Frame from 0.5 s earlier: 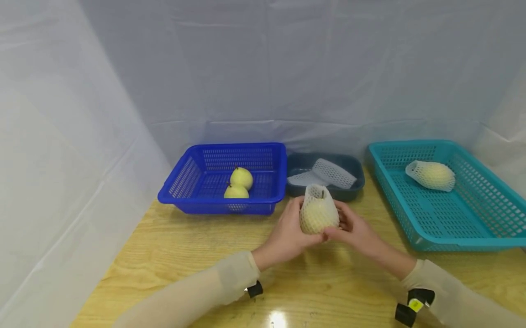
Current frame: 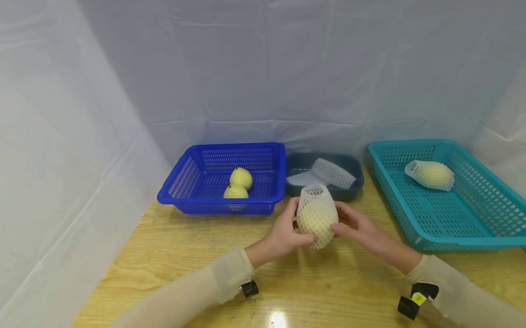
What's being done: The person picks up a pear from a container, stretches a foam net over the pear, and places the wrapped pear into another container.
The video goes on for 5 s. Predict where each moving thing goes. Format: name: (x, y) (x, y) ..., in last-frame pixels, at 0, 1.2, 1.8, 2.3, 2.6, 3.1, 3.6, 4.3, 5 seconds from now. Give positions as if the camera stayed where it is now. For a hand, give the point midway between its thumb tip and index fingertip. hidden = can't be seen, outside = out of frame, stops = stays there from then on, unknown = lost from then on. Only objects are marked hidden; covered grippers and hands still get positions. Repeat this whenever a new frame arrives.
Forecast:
yellow pear in white foam net: (316, 216) (314, 213) (315, 222) (319, 226) (320, 219) (316, 218) (320, 221) (322, 217) (329, 219)
left hand: (305, 215) (309, 213) (308, 222) (310, 223) (310, 218) (308, 219) (309, 220) (313, 217) (318, 218)
right hand: (318, 211) (316, 213) (314, 217) (311, 219) (311, 217) (313, 216) (314, 218) (315, 215) (323, 215)

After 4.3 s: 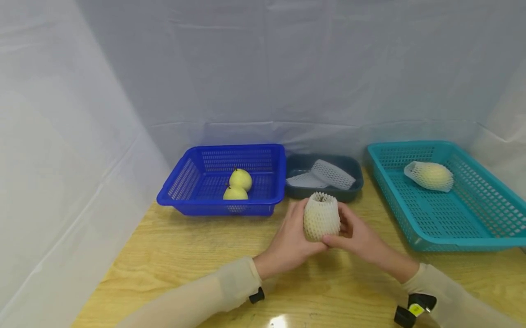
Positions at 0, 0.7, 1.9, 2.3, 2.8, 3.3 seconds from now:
yellow pear in white foam net: (321, 218) (329, 220) (388, 187) (410, 172) (420, 157) hidden
left hand: (313, 218) (318, 219) (359, 222) (376, 219) (401, 221) unknown
right hand: (315, 216) (322, 216) (377, 179) (397, 165) (405, 151) unknown

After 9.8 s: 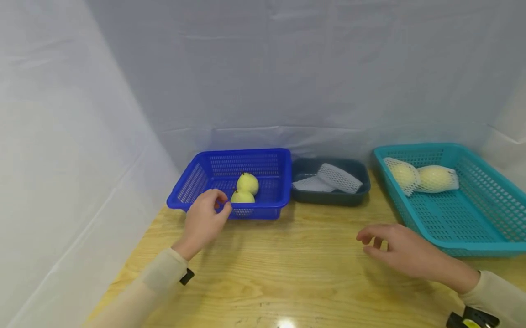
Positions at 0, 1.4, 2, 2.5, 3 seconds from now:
left hand: (224, 201) (175, 191) (179, 199) stops
right hand: (347, 241) (337, 234) (307, 210) (278, 183) (257, 173)

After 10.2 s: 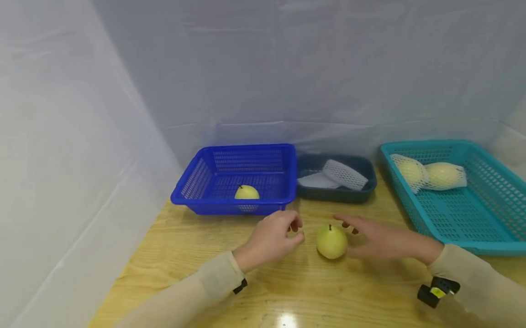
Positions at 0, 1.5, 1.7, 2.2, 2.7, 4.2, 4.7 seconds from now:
white foam net sleeve: (345, 175) (345, 175) (342, 174) (345, 171) (342, 164) (312, 211) (326, 220)
left hand: (293, 230) (301, 237) (301, 237) (299, 238) (298, 237) (302, 196) (308, 204)
right hand: (328, 229) (335, 168) (336, 174) (343, 171) (343, 165) (315, 204) (314, 196)

